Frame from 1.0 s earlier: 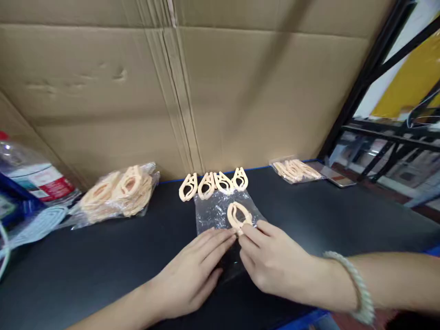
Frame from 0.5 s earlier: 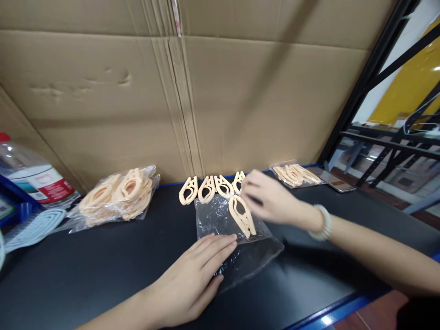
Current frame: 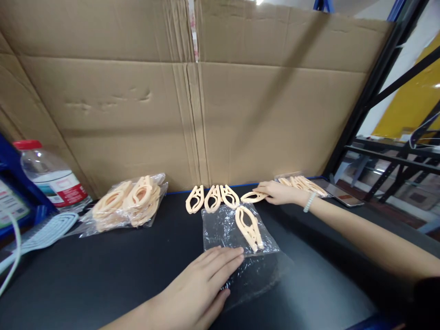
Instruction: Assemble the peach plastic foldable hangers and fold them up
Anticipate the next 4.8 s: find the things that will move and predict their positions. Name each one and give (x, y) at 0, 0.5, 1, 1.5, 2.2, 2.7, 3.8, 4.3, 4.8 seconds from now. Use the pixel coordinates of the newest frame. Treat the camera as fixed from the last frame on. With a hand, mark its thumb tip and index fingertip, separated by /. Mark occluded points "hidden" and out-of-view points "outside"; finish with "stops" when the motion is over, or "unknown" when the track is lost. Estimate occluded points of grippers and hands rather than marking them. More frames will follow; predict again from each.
clear plastic bag: (241, 252) (241, 248) (238, 240) (243, 252) (247, 251) (248, 248) (243, 251) (241, 251) (239, 244)
peach folded hanger: (254, 196) (277, 250) (223, 231) (218, 232) stops
peach folded hanger: (230, 196) (230, 196) (230, 196) (230, 197) (265, 199) (266, 306) (246, 226) stops
peach folded hanger: (213, 199) (213, 199) (213, 199) (213, 199) (213, 199) (213, 199) (212, 201) (238, 196) (260, 268)
left hand: (223, 291)/(247, 261) (222, 287)/(247, 256) (221, 286)/(244, 250) (221, 289)/(248, 259) (223, 286)/(247, 259) (223, 282)/(246, 253) (221, 293)/(245, 264) (223, 289)/(245, 260) (220, 285)/(243, 252)
right hand: (264, 196)/(254, 196) (309, 257)/(291, 254) (238, 280)/(230, 266) (238, 192)/(222, 193) (283, 202)/(274, 200) outside (221, 192)/(211, 194) (248, 190)/(241, 192) (290, 309)/(284, 324)

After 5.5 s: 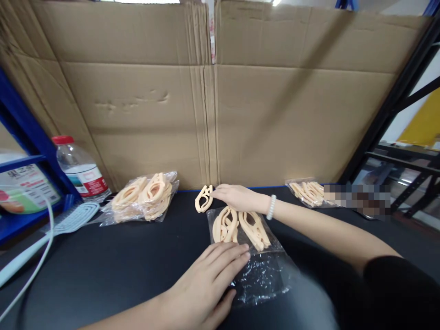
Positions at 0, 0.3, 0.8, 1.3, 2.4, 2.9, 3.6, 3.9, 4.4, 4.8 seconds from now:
clear plastic bag: (251, 255) (251, 255) (251, 253) (246, 246) (236, 227) (240, 238) (234, 229) (235, 232) (231, 231) (232, 228)
peach folded hanger: (229, 225) (229, 225) (229, 225) (229, 225) (229, 225) (229, 225) (228, 224) (226, 226) (221, 225) (221, 222)
peach folded hanger: (204, 199) (202, 201) (235, 204) (282, 284) (241, 218) (241, 215) (244, 223) (243, 225) (239, 223) (241, 221)
left hand: (226, 289)/(253, 259) (225, 292)/(254, 261) (226, 289)/(254, 260) (226, 275)/(246, 245) (218, 257)/(239, 238) (209, 255)/(223, 258) (208, 252)/(207, 260) (206, 248)/(207, 253) (205, 263)/(214, 261) (202, 256)/(209, 253)
right hand: (224, 199)/(210, 198) (207, 195)/(198, 195) (258, 200)/(240, 195) (323, 322)/(286, 310) (236, 254)/(234, 247) (279, 228)/(262, 227) (272, 233)/(275, 239) (268, 232)/(272, 228) (265, 253)/(256, 237) (264, 243)/(256, 236)

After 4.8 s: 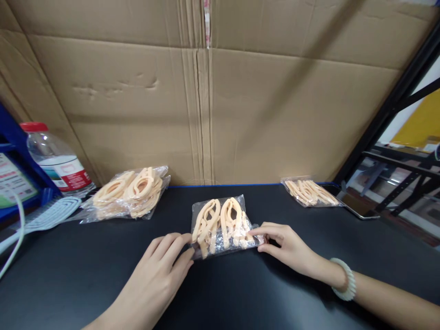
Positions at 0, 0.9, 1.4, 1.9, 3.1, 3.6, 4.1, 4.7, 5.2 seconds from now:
clear plastic bag: (223, 228) (234, 225) (288, 211) (311, 182) (315, 190) stops
peach folded hanger: (208, 225) (217, 229) (273, 210) (300, 183) hidden hidden hidden hidden hidden
peach folded hanger: (232, 221) (249, 223) (297, 206) (321, 181) hidden hidden hidden hidden hidden
clear plastic bag: (128, 189) (128, 189) (128, 189) (128, 189) (125, 190) (125, 190) (126, 180) (242, 256) (232, 259)
left hand: (188, 259)/(197, 255) (189, 215)/(193, 219) (254, 182)/(252, 183) (290, 163)/(284, 163) (121, 170)/(118, 166) (118, 183)/(114, 180) (123, 175)/(117, 166) (221, 290)/(237, 278) (201, 233)/(194, 249)
right hand: (256, 245)/(248, 237) (279, 202)/(275, 208) (296, 175)/(295, 181) (317, 158)/(320, 157) (162, 176)/(165, 176) (138, 173)/(143, 172) (146, 172)/(152, 176) (265, 219)/(262, 217) (295, 258)/(286, 283)

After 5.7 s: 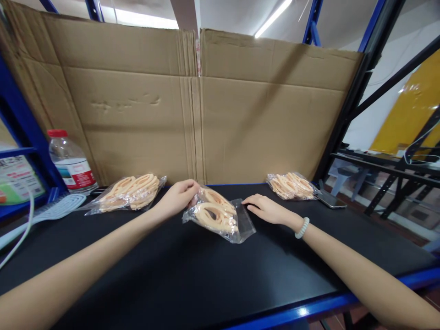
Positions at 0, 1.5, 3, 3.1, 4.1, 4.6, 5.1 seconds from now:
clear plastic bag: (219, 215) hidden (131, 184) stops
peach folded hanger: hidden (225, 249) (203, 204) (207, 207) (206, 211) (210, 218) (198, 240)
peach folded hanger: hidden (238, 201) (233, 187) stops
thin peach hanger extension: hidden hidden hidden hidden hidden (235, 192) (229, 209)
right hand: (249, 206)/(240, 206) (236, 213)/(238, 195) (230, 207)/(227, 202) (224, 209)/(225, 208) (223, 213)/(222, 217) (228, 205)/(234, 205) (221, 219)/(219, 221)

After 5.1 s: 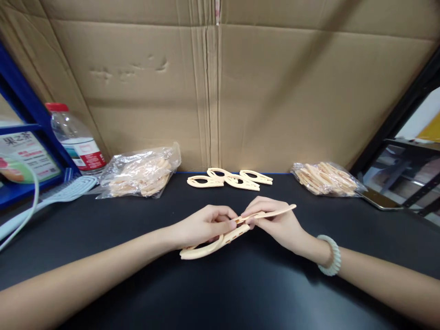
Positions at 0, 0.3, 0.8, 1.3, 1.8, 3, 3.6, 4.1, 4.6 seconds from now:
peach folded hanger: (214, 238) (214, 242) (215, 249) (216, 240) (211, 224) (231, 215) (218, 209) (219, 209) (228, 218)
thin peach hanger extension: (269, 214) (267, 212) (276, 243) (282, 208) (273, 204) (266, 198) stops
curved peach hanger arm: hidden hidden hidden hidden hidden (263, 205) (253, 207) (256, 211) (253, 205)
peach hanger hook: hidden hidden hidden hidden (213, 231) (238, 218) (225, 207) (226, 207) (236, 226)
left hand: (242, 223)/(239, 230) (237, 224)/(233, 239) (241, 227)/(228, 244) (242, 218)/(238, 237) (227, 203)/(234, 197) (235, 207)/(233, 214) (217, 194)/(220, 203) (218, 194)/(223, 203) (234, 207)/(239, 207)
right hand: (246, 218)/(243, 220) (246, 217)/(245, 224) (252, 228)/(246, 241) (259, 210)/(253, 220) (279, 215)/(267, 191) (250, 227)/(248, 231) (256, 222)/(250, 234) (269, 223)/(257, 231) (255, 228)/(234, 224)

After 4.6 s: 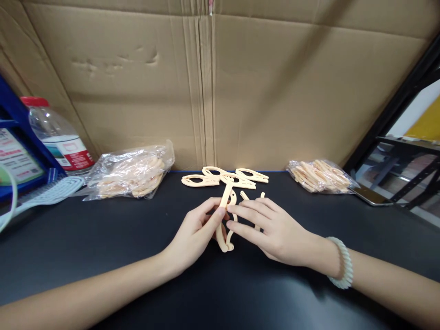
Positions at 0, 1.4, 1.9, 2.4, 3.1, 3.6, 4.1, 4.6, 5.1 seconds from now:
peach folded hanger: (223, 218) (210, 241) (201, 253) (201, 234) (217, 230) (219, 222) (213, 222) (209, 219) (213, 211)
thin peach hanger extension: hidden (262, 245) (256, 226) (264, 209) (255, 199) (255, 199) (255, 199) (255, 199) (264, 208)
peach hanger hook: (232, 227) (215, 263) (212, 270) (221, 231) (246, 219) (249, 213) (247, 219) (235, 213) (239, 217)
left hand: (230, 208)/(235, 207) (223, 220)/(227, 221) (225, 218)/(220, 232) (214, 193)/(213, 206) (219, 198)/(212, 190) (235, 238)/(234, 242) (226, 242)/(227, 257) (229, 236)/(229, 242) (220, 231)/(223, 236)
right hand: (252, 228)/(230, 225) (239, 217)/(236, 233) (248, 221)/(257, 241) (270, 209)/(263, 217) (239, 255)/(239, 248) (243, 245)/(248, 247) (237, 251)/(242, 253) (240, 228)/(234, 229) (270, 225)/(267, 219)

